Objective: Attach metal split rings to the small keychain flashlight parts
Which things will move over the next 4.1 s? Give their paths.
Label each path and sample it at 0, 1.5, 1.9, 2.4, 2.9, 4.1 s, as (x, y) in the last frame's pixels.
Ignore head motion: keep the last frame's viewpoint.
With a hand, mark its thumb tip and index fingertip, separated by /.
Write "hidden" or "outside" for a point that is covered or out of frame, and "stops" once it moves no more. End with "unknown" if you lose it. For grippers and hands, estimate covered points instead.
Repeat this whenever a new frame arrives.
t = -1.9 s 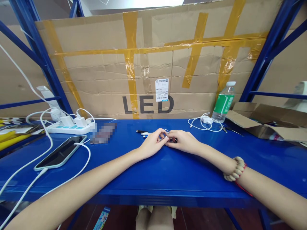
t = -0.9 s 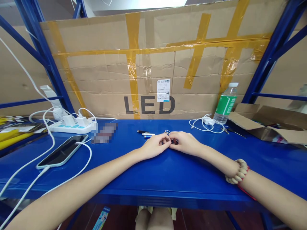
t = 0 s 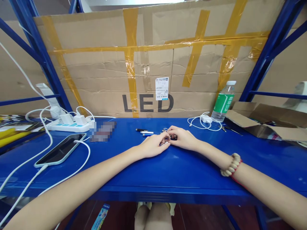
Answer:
small silver keychain flashlight: (165, 141) (163, 135) (163, 135) (162, 136) (162, 137) (162, 140)
left hand: (169, 144)/(170, 141) (167, 133)/(167, 133) (166, 133)/(167, 133) (167, 135)/(168, 134) (167, 136)/(168, 136) (167, 139)/(169, 140)

